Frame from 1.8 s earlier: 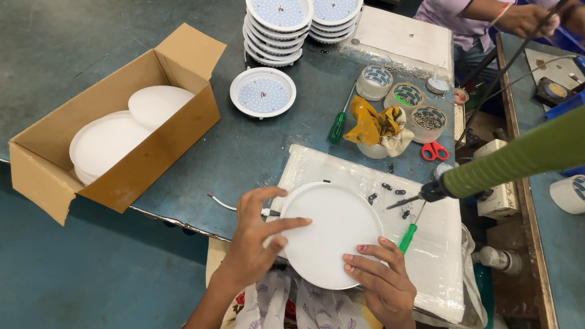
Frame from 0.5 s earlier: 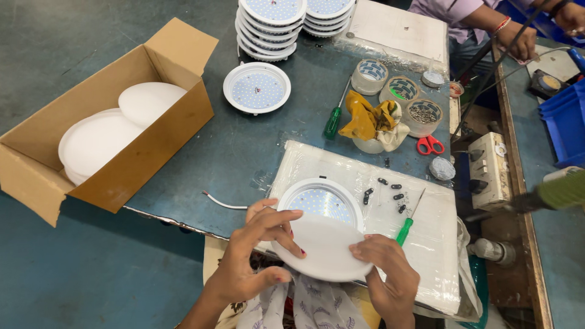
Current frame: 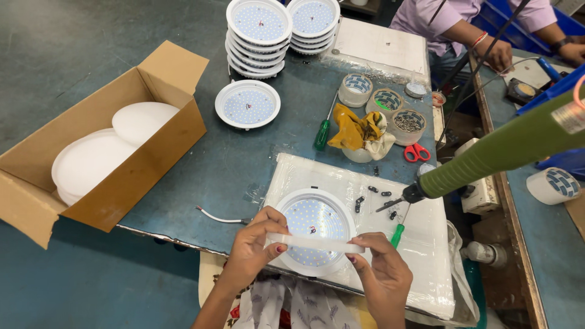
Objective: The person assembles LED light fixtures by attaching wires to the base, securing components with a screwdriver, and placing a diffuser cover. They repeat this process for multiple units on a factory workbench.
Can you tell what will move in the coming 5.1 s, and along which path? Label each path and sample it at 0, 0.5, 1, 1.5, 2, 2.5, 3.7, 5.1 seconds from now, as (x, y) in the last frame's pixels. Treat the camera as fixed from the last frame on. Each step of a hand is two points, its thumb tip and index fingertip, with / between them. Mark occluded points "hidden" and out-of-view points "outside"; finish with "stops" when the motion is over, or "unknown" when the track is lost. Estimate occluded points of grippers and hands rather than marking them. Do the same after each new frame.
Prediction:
white round diffuser cover: (314, 244) (321, 245) (335, 247) (339, 282) (316, 264) (317, 264) (302, 222) hidden
white LED light housing with cable: (314, 226) (314, 226) (310, 225) (317, 213) (309, 214) (318, 213) (310, 189) (318, 245)
left hand: (291, 248)/(295, 238) (310, 249)/(315, 240) (299, 202)/(290, 191) (308, 211)/(282, 206) (301, 241)/(281, 233) (311, 244)/(293, 240) (296, 211)/(293, 188) (329, 271)/(330, 216)
right hand: (345, 257)/(351, 240) (336, 255)/(340, 242) (368, 268)/(368, 253) (388, 296)/(384, 288) (353, 279)/(349, 270) (347, 273)/(344, 262) (328, 238)/(341, 216) (344, 229)/(344, 243)

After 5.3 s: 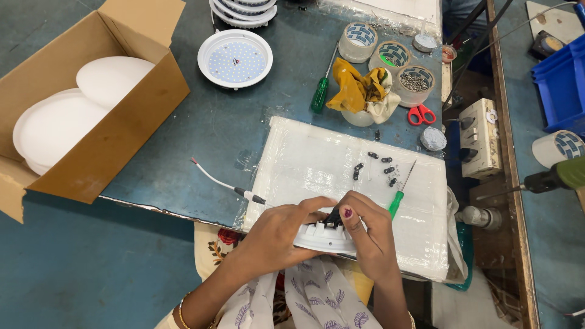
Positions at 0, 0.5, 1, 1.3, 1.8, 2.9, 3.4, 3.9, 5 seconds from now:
white LED light housing with cable: (322, 237) (318, 248) (318, 234) (319, 235) (320, 247) (327, 244) (331, 244) (331, 242) (326, 241)
green electric screwdriver: (562, 175) (562, 175) (562, 175) (562, 175) (562, 175) (562, 175) (562, 175) hidden (491, 272)
left hand: (329, 252)/(327, 200) (319, 256)/(331, 232) (315, 260)/(334, 241) (318, 261)/(333, 241) (329, 257)/(343, 235) (337, 251)/(355, 228) (337, 256)/(359, 228) (337, 253)/(355, 227) (335, 253)/(353, 223)
right hand: (345, 206)/(341, 220) (349, 216)/(335, 232) (369, 184)/(370, 177) (361, 192)/(363, 190) (368, 251)/(357, 242) (360, 251)/(355, 246) (481, 220)/(474, 207) unknown

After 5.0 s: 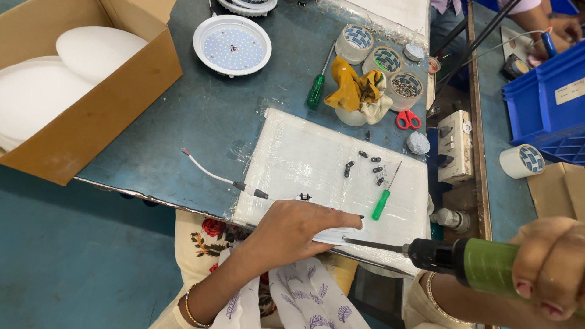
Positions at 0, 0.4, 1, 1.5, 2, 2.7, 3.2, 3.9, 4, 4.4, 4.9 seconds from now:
white round diffuser cover: hidden hidden hidden hidden (321, 202) (290, 164) hidden hidden hidden hidden hidden
white LED light housing with cable: (329, 235) (328, 235) (327, 235) (325, 228) (303, 192) (299, 199) (296, 204) (286, 203) (287, 200) (295, 191) (295, 190)
green electric screwdriver: (503, 267) (503, 265) (494, 264) (477, 270) (584, 213) (541, 172) stops
left hand: (336, 247)/(358, 218) (335, 249)/(359, 220) (335, 248)/(358, 219) (340, 242)/(353, 211) (312, 208)/(302, 153) (254, 163)/(238, 143) (297, 211)/(300, 159) (289, 209)/(290, 179) (288, 207)/(293, 179) (284, 208)/(292, 182) (281, 214)/(300, 191)
right hand: (538, 304)/(546, 306) (541, 301)/(545, 305) (547, 306)/(552, 308) (516, 299)/(549, 307) outside (329, 185)/(336, 150) (311, 221)/(302, 184) (293, 166)/(297, 183) (298, 166)/(296, 182) (372, 179)/(373, 167) (374, 183)/(376, 179)

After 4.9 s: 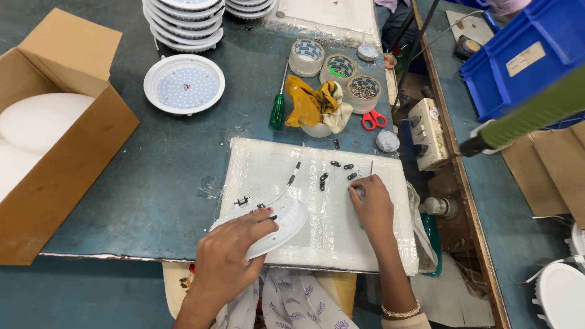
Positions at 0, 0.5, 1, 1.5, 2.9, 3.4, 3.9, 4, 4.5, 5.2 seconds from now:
white LED light housing with cable: (267, 224) (267, 224) (266, 225) (267, 228) (267, 229) (266, 231) (267, 237) (266, 237) (264, 240) (265, 235)
green electric screwdriver: (535, 111) (535, 111) (535, 111) (535, 111) (535, 111) (484, 147) (456, 239) (450, 242) (447, 238) (442, 228)
small metal screw: hidden hidden hidden (298, 235) (293, 238) (283, 237) (285, 240) (285, 240) (285, 243) hidden
left hand: (259, 251)/(271, 225) (267, 245)/(280, 226) (269, 245)/(281, 225) (279, 249)/(292, 224) (280, 245)/(297, 219) (271, 246)/(289, 222) (268, 248)/(290, 222) (269, 250)/(290, 223) (269, 251)/(288, 224) (273, 245)/(291, 219)
right hand: (351, 192)/(353, 188) (348, 195)/(352, 192) (349, 195)/(354, 194) (309, 241)/(307, 236) (317, 227)/(316, 214) (533, 133)/(495, 114) (521, 205)/(498, 200) (534, 241)/(489, 210) (525, 254)/(466, 210) (535, 277)/(459, 203)

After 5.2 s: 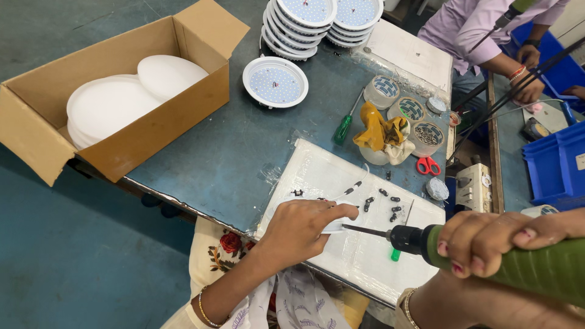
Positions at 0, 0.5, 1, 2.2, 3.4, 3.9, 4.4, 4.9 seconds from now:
white LED light housing with cable: (322, 219) (314, 210) (321, 212) (519, 300) outside outside outside outside
green electric screwdriver: (503, 256) (503, 249) (511, 227) (555, 185) stops
left hand: (324, 232)/(351, 212) (328, 228)/(356, 202) (325, 224)/(343, 202) (311, 221)/(319, 199) unknown
right hand: outside/(523, 239) (581, 325)/(501, 238) outside/(515, 214) outside/(445, 282) outside outside outside outside

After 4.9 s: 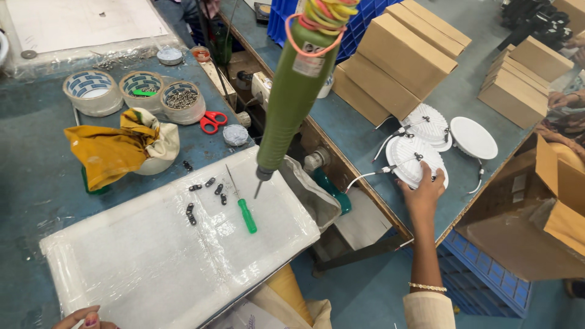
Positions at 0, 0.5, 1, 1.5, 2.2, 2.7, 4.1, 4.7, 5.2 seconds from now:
white LED light housing with cable: (417, 163) (406, 178) hidden hidden hidden hidden hidden hidden hidden
white LED light housing with cable: outside outside outside outside (131, 307) (144, 302) (127, 290) (129, 287) (125, 273)
left hand: (105, 294)/(113, 291) (103, 312)/(108, 303) outside outside outside outside/(91, 319) (111, 247)/(108, 225) (164, 318)/(104, 280) (143, 314)/(131, 277)
right hand: (397, 183)/(424, 163) (334, 216)/(330, 219) (225, 245)/(221, 254) (229, 230)/(226, 239) (169, 242)/(139, 250) (168, 264)/(159, 252) (149, 303)/(129, 303) (177, 290)/(155, 293) (170, 276)/(148, 266)

